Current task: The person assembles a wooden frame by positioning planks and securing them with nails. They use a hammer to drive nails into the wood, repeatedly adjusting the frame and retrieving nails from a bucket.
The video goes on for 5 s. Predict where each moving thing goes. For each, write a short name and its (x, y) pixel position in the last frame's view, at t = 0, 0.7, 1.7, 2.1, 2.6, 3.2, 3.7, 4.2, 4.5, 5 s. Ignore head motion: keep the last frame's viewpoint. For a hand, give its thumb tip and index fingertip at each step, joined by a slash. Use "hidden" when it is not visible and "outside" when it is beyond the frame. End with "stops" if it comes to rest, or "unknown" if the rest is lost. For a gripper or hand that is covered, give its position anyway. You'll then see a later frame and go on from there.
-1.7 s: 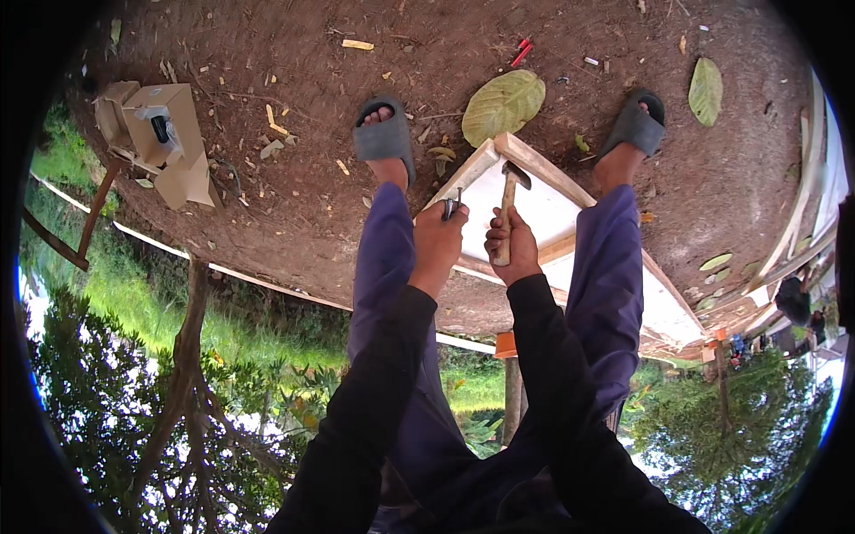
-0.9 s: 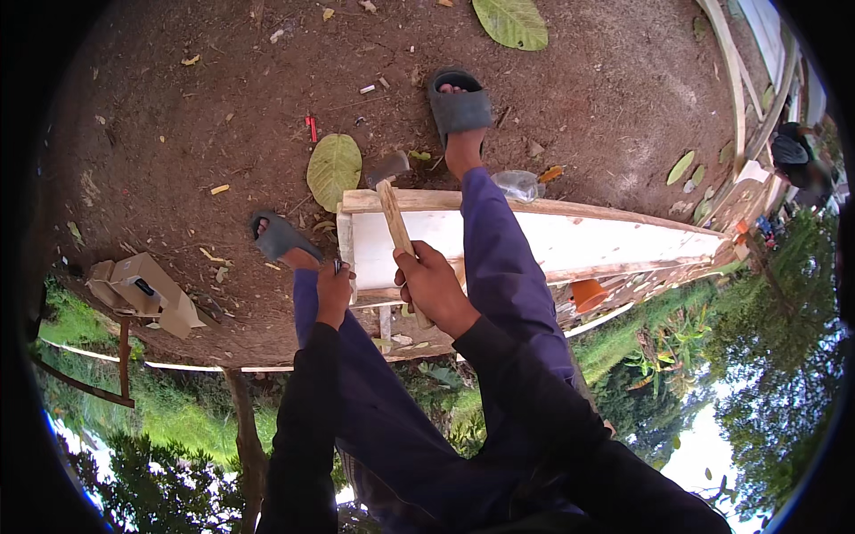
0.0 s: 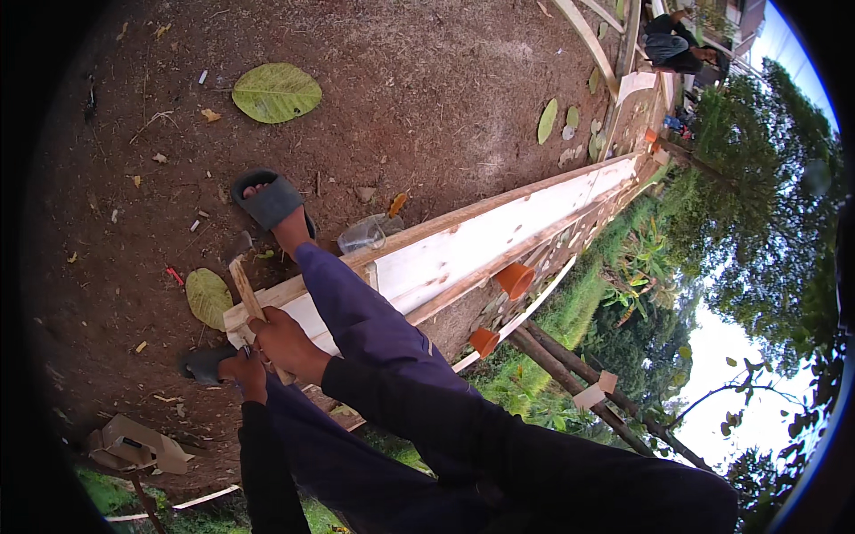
hammer with wooden handle: (250, 296) (253, 305) (251, 318) (252, 313) (232, 300) (220, 282) (220, 274) (270, 308) (251, 386) (190, 439)
bunch of dark nails: (246, 351) (246, 340) (218, 292) (223, 290) (223, 294) (224, 297) (224, 297) (208, 330) (176, 394) hidden
left hand: (256, 349)/(258, 351) (253, 341)/(253, 342) (223, 295)/(221, 293) (229, 294)/(226, 292) (230, 297)/(229, 300) (229, 299)/(229, 302) (231, 298)/(229, 300) (215, 327)/(213, 333) (181, 390)/(180, 393) (180, 404)/(172, 402)
right hand: (252, 318)/(255, 328) (257, 325)/(259, 332) (258, 329)/(265, 337) (255, 326)/(261, 329) (244, 312)/(260, 312) (237, 300)/(250, 302) (237, 295)/(250, 297) (280, 324)/(287, 323) (261, 403)/(264, 404) (230, 461)/(227, 453)

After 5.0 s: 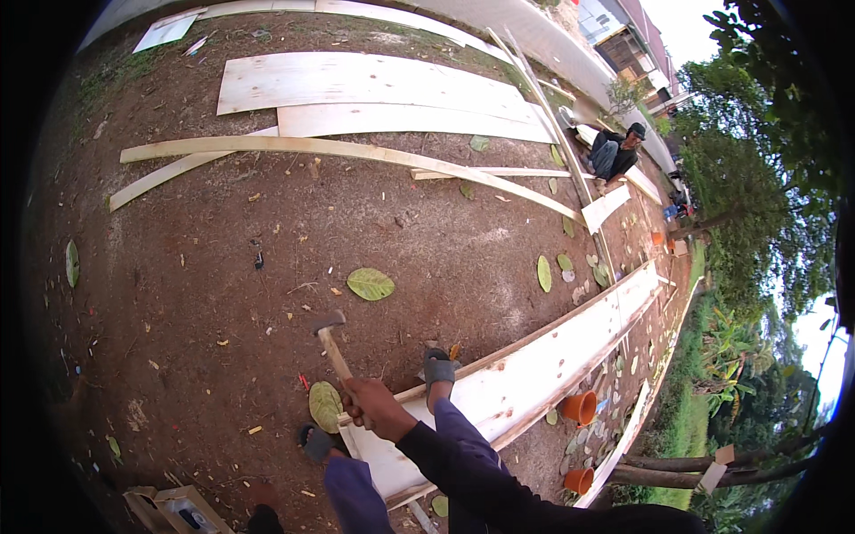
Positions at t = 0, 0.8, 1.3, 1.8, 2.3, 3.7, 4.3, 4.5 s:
hammer with wooden handle: (339, 363) (425, 361) (407, 443) (675, 431) (553, 422) (415, 485) (433, 430) (419, 448)
left hand: (276, 481)/(267, 480) (331, 455)/(324, 454) (295, 471)/(290, 468) (281, 456)/(279, 461) (286, 463)/(284, 468) (322, 469)/(318, 479) (358, 438)/(344, 439) (361, 436)/(351, 435)
right hand: (355, 382)/(351, 389) (419, 392)/(422, 398) (412, 464)/(416, 474) (665, 427)/(660, 429) (545, 437)/(538, 444) (428, 499)/(434, 507) (443, 440)/(441, 448) (431, 457)/(433, 465)

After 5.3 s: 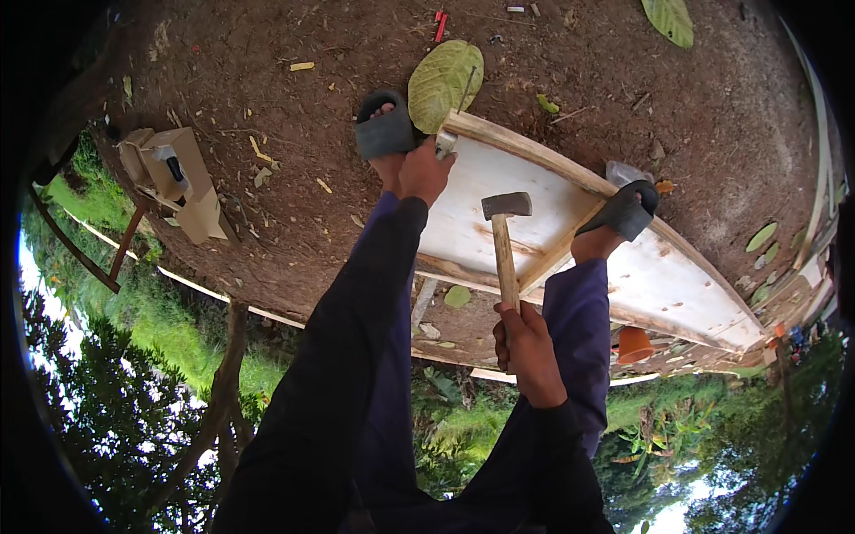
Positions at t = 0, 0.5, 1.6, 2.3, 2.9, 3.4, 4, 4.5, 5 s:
hammer with wooden handle: (506, 267) (507, 254) (564, 10) (504, 132) (516, 63) (527, 103) (539, 106) (523, 71) (514, 84)
bunch of dark nails: hidden hidden hidden hidden hidden (474, 99) (455, 85) (457, 93) (458, 94)
left hand: (454, 158)/(439, 145) (457, 160)/(436, 135) (452, 156)/(442, 120) (450, 156)/(436, 122) (445, 146)/(431, 137) (473, 93)/(459, 99) (467, 90)/(460, 99) (470, 98)/(462, 100) (470, 98)/(459, 102)
right hand: (507, 304)/(502, 322) (506, 293)/(498, 305) (552, 43)/(555, 65) (521, 145)/(534, 166) (522, 86)/(545, 110) (539, 128)/(546, 159) (544, 132)/(553, 163) (527, 103)/(545, 129) (530, 105)/(542, 128)

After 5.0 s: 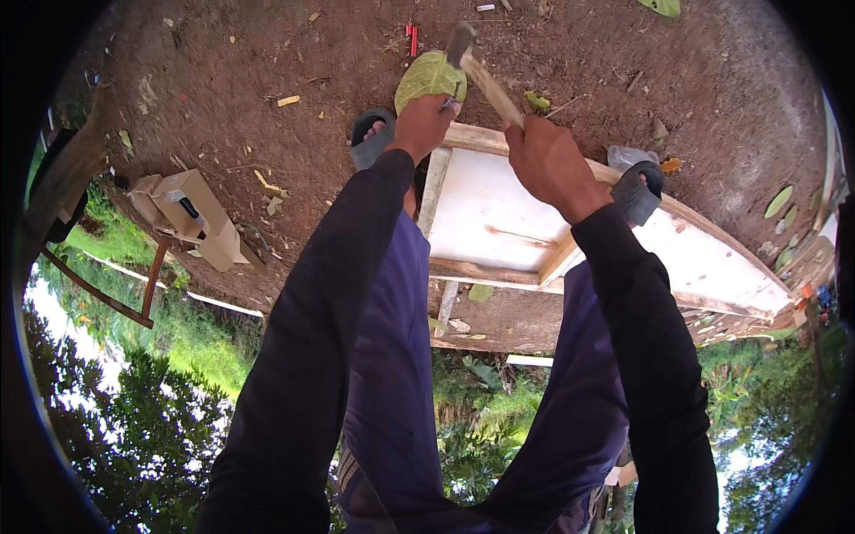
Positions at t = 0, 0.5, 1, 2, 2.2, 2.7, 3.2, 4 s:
hammer with wooden handle: (494, 93) (509, 98) (541, 64) (597, 16) (526, 97) (516, 67) (539, 34) (505, 53)
bunch of dark nails: (448, 103) (450, 102) (450, 104) (412, 211) (443, 263) (473, 271) (480, 263) (479, 251)
left hand: (460, 106)/(450, 110) (461, 106)/(449, 111) (461, 105)/(452, 113) (426, 203)/(426, 205) (464, 252)/(464, 256) (490, 266)/(490, 277) (496, 259)/(496, 272) (495, 248)/(493, 260)
right hand: (513, 115)/(531, 134) (521, 119)/(538, 135) (546, 95)/(555, 120) (548, 66)/(555, 90) (539, 126)/(553, 142) (530, 97)/(546, 117) (548, 56)/(564, 85) (519, 109)/(540, 116)

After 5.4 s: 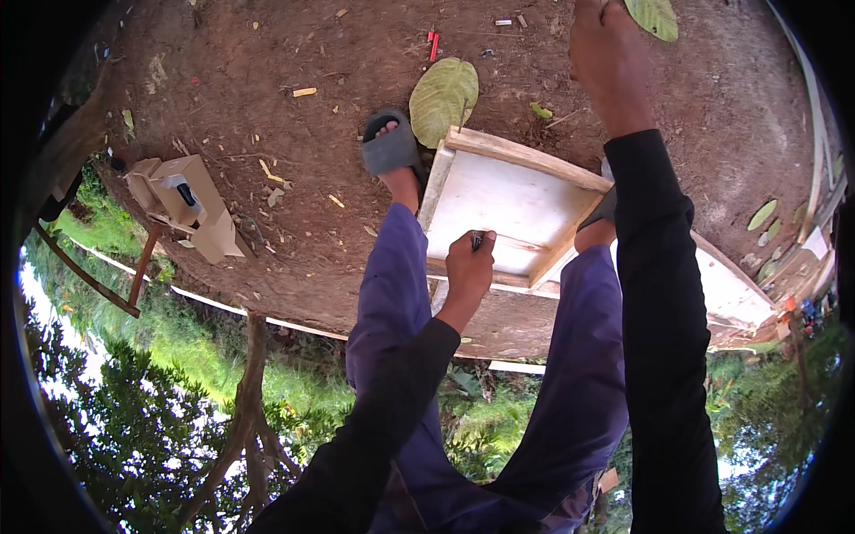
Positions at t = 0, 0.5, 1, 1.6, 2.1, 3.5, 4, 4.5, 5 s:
hammer with wooden handle: (608, 4) (637, 9) (611, 23) (556, 188) (518, 171) (619, 19) (592, 47) (533, 82) (497, 148)
left hand: (494, 233)/(493, 247) (490, 232)/(490, 248) (490, 233)/(489, 247) (436, 170)/(414, 158) (457, 173)/(439, 175) stops
right hand: (561, 14)/(569, 45) (582, 34)/(580, 69) (568, 54)/(573, 83) (560, 226)/(557, 250) (526, 203)/(535, 224) (568, 58)/(569, 90) (551, 101)/(555, 121) (544, 109)/(551, 130) (520, 152)/(533, 168)

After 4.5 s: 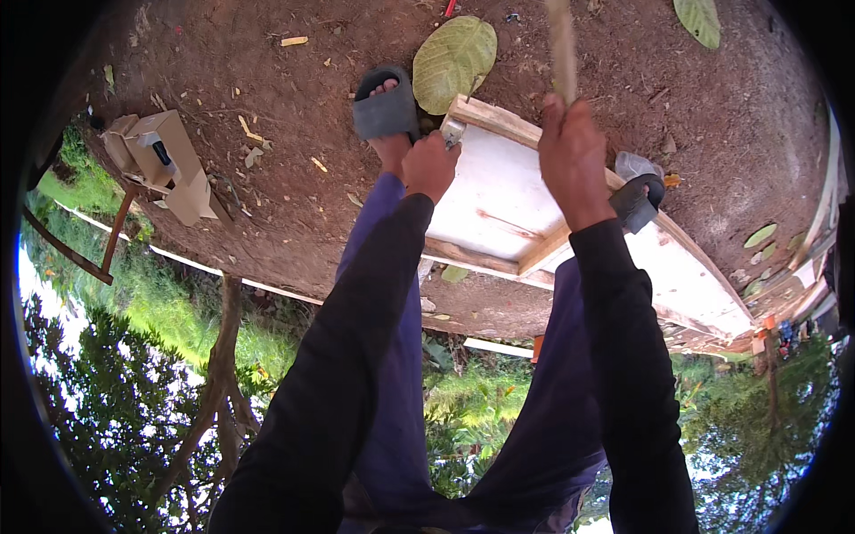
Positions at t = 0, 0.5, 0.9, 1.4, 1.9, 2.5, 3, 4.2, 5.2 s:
hammer with wooden handle: (562, 53) (508, 124) (595, 51) (504, 136) (490, 145) (592, 62) (608, 43) (470, 234) (395, 253)
bunch of dark nails: hidden hidden hidden hidden hidden (439, 260) (456, 277) (375, 261) hidden
left hand: (456, 149)/(435, 150) (454, 149)/(433, 152) (458, 150)/(437, 152) (456, 152)/(435, 153) (455, 157)/(433, 151) (471, 257)/(451, 253) (472, 272)/(459, 288) (390, 264)/(374, 272) (468, 23)/(451, 22)
right hand: (572, 86)/(574, 111) (536, 132)/(547, 152) (561, 118)/(572, 133) (524, 150)/(538, 166) (526, 144)/(538, 162) (586, 107)/(581, 136) (595, 91)/(593, 119) (453, 250)/(443, 262) (386, 245)/(381, 239)

